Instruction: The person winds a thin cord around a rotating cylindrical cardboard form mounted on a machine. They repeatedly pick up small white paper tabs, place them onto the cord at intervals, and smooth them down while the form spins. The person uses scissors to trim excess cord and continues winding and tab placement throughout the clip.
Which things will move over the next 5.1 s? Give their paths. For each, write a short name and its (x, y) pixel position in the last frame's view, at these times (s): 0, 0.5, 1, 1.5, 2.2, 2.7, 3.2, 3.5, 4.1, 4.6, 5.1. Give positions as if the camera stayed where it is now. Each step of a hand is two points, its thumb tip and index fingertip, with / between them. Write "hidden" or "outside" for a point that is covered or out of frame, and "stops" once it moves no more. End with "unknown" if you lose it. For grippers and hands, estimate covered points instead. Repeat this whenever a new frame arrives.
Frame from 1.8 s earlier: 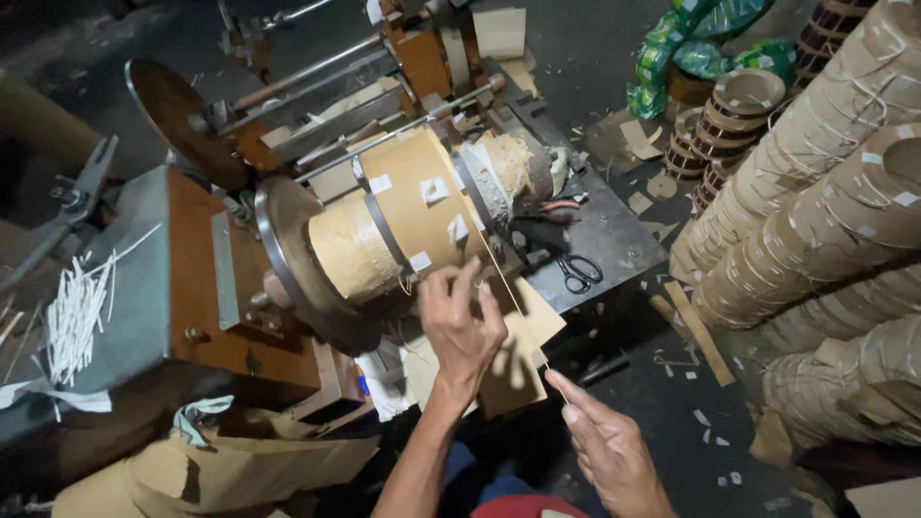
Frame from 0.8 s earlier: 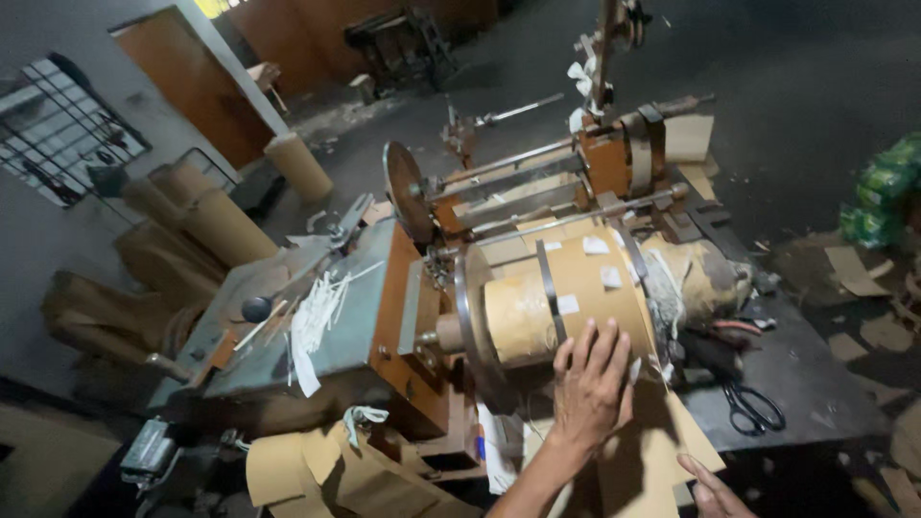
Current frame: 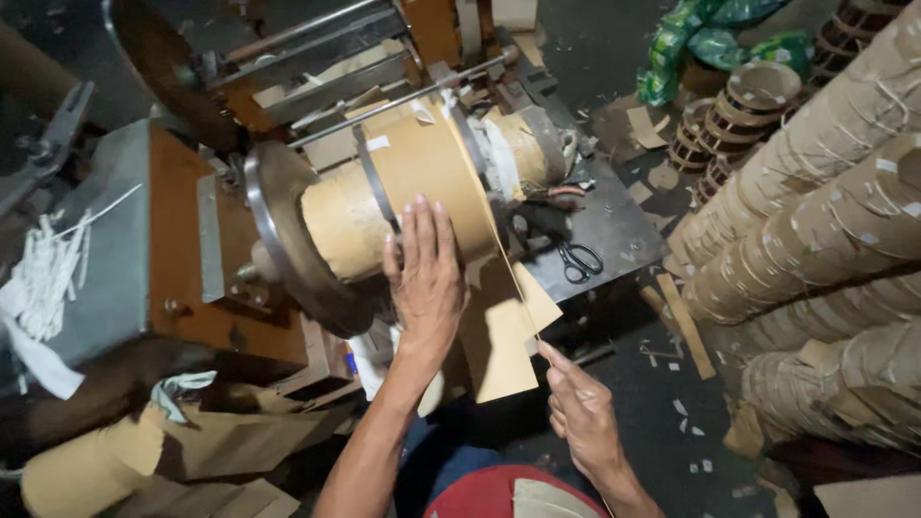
thin tan cord: (518, 291) (536, 333) (526, 314) (530, 321) (524, 320) (523, 310) (527, 310) (519, 295) (513, 296) (540, 368) (532, 350)
left hand: (451, 265)/(437, 208) (442, 236)/(410, 143) (454, 240)/(433, 206) (461, 253)/(418, 164) (496, 269)/(476, 216) (492, 267)/(473, 221) (500, 281)/(491, 251) (466, 229)/(442, 202) (420, 189)/(421, 168) (497, 279)/(482, 261) (490, 262)/(483, 262)
right hand: (554, 378)/(544, 350) (571, 414)/(561, 384) (571, 403)/(557, 374) (568, 406)/(551, 380) (565, 411)/(553, 375) (555, 394)/(543, 358) (560, 387)/(551, 355) (549, 375)/(541, 345) (537, 349)/(526, 322) (508, 285)/(511, 276) (566, 431)/(560, 430)

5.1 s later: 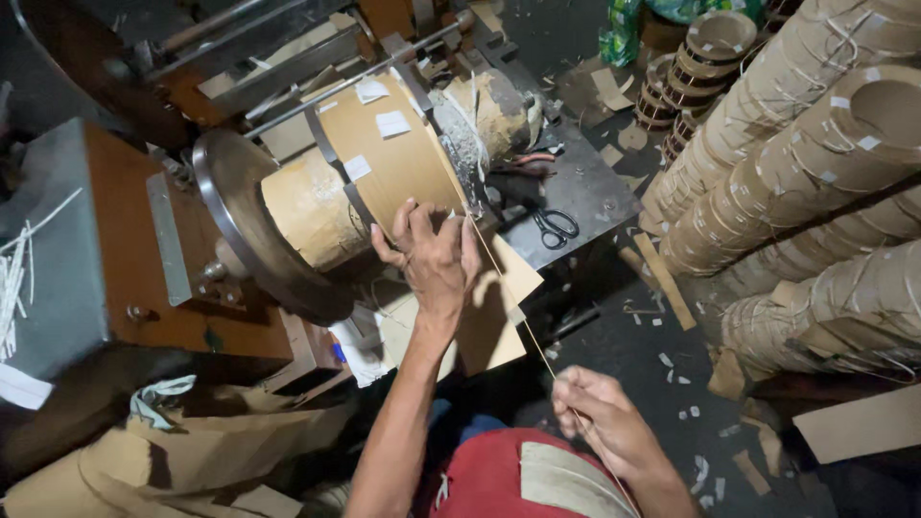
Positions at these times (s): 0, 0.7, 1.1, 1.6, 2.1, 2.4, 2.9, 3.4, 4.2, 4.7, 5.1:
cylindrical cardboard winding form: (386, 158) (386, 153) (385, 158) (394, 168) (402, 170) (400, 174) (392, 157) (389, 153) (391, 154) (390, 167) (389, 162)
thin tan cord: (518, 309) (485, 257) (472, 258) (483, 265) (475, 251) (481, 246) (476, 228) (477, 233) (475, 236) (486, 251) (476, 221)
left hand: (469, 226)/(461, 226) (438, 167)/(429, 172) (432, 168)/(431, 172) (409, 187)/(432, 179) (434, 168)/(447, 153) (413, 113)/(426, 91) (400, 142)/(403, 137) (440, 162)/(407, 150) (425, 183)/(414, 169) (437, 179)/(428, 172) (385, 101)/(369, 91)
right hand: (558, 382)/(552, 382) (528, 337)/(512, 319) (514, 343)/(503, 321) (524, 358)/(517, 325) (522, 335)/(507, 314) (519, 317)/(507, 297) (512, 299)/(498, 283) (508, 299)/(496, 281) (504, 295)/(497, 279) (512, 301)/(507, 282) (505, 285)/(491, 262)

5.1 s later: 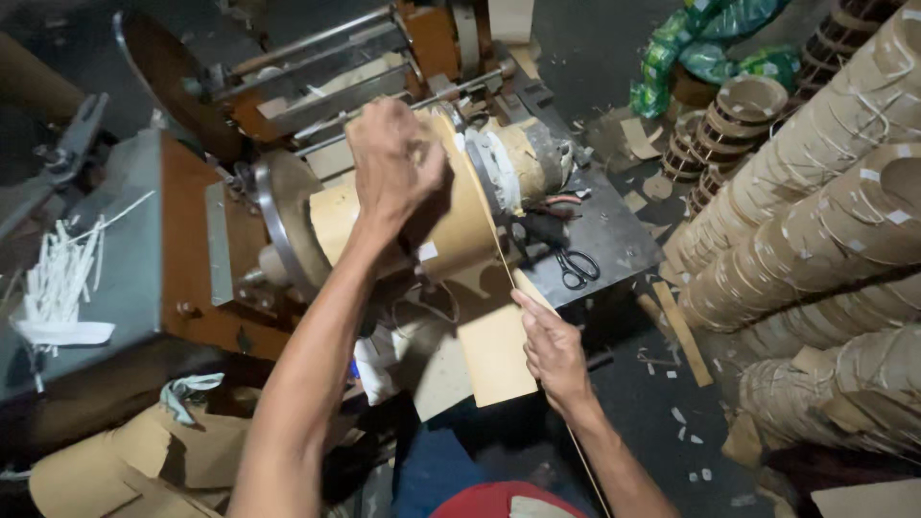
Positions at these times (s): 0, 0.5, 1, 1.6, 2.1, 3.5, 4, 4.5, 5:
thin tan cord: (502, 256) (510, 275) (517, 300) (516, 299) (513, 304) (495, 287) (518, 327) (525, 344) (505, 279)
left hand: (432, 141)/(419, 131) (448, 222)/(464, 161) (428, 170)/(445, 111) (505, 260)/(478, 240) (500, 253)/(479, 242) (471, 242)/(469, 235) (470, 235)/(464, 229) (468, 231)/(460, 232) (468, 224)/(460, 224)
right hand: (524, 320)/(512, 296) (539, 344)/(525, 322) (548, 370)/(536, 343) (550, 374)/(534, 352) (543, 372)/(526, 349) (529, 364)/(514, 338) (519, 262)/(517, 247) (540, 216)/(536, 208) (533, 346)/(528, 317)

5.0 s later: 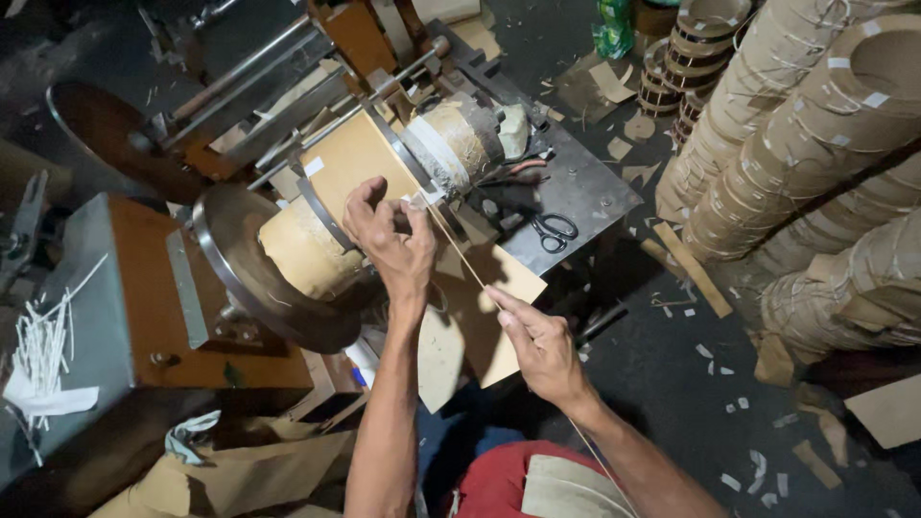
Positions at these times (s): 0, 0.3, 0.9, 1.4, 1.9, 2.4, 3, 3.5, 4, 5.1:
cylindrical cardboard winding form: (366, 184) (363, 185) (372, 196) (374, 192) (378, 205) (369, 185) (363, 179) (362, 196) (359, 188) (365, 183)
thin tan cord: (460, 253) (456, 254) (452, 251) (455, 252) (446, 234) (454, 232) (451, 232) (455, 245) (450, 240) (461, 248)
left hand: (412, 208)/(405, 210) (411, 190)/(406, 196) (392, 197)/(412, 186) (394, 169)/(428, 169) (384, 148)/(388, 111) (367, 168)/(371, 158) (410, 201)/(376, 179) (407, 208)/(391, 198) (415, 213)/(404, 210) (401, 178)/(375, 196)
right hand: (501, 313)/(493, 286) (494, 309)/(485, 289) (489, 314)/(483, 291) (493, 312)/(485, 291) (483, 289)/(475, 268) (481, 279)/(475, 259) (479, 282)/(473, 263) (478, 285)/(474, 265) (479, 282)/(472, 260) (495, 294)/(488, 270)

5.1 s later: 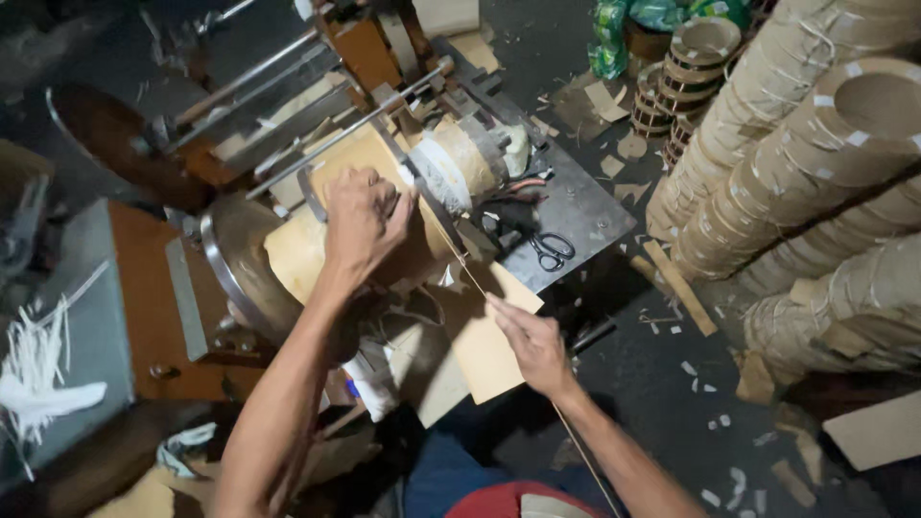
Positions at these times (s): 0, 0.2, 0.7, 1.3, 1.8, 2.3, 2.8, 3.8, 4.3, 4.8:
cylindrical cardboard winding form: (377, 206) (384, 210) (401, 205) (415, 190) (408, 187) (410, 196) stops
thin tan cord: (468, 270) (486, 288) (488, 274) (497, 298) (486, 283) (469, 251) (473, 235) hidden hidden hidden
left hand: (412, 201)/(386, 218) (372, 164)/(350, 160) (465, 268)/(446, 231) (466, 277)/(445, 235) (477, 265)/(439, 219) (475, 344)/(477, 325) (459, 429)/(460, 423) (276, 486)/(276, 499) (292, 503)/(272, 511) (369, 477)/(371, 479)
right hand: (500, 317)/(493, 293) (531, 359)/(521, 336) (534, 341)/(518, 320) (540, 370)/(534, 343) (521, 343)/(513, 316) (505, 305)/(496, 282) (508, 283)/(499, 260) unknown

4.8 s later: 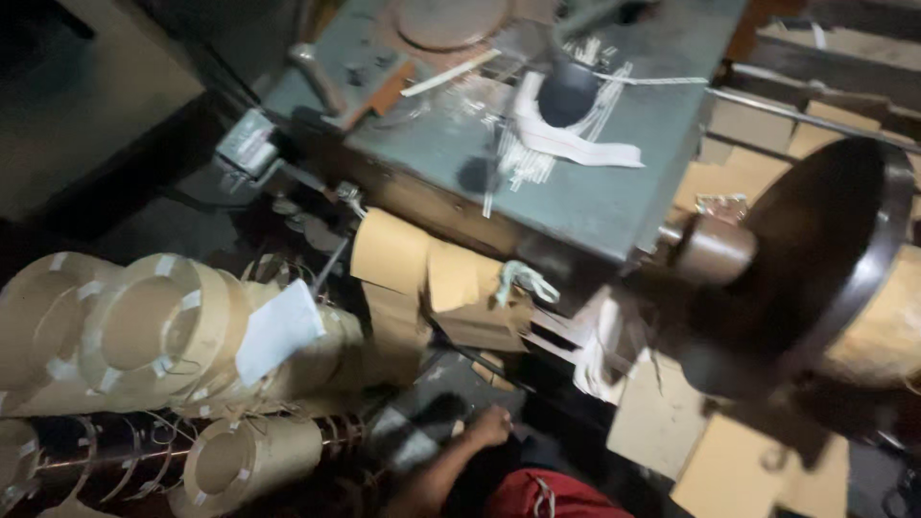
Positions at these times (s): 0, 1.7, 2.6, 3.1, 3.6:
left hand: (520, 422)/(517, 421) outside outside outside outside

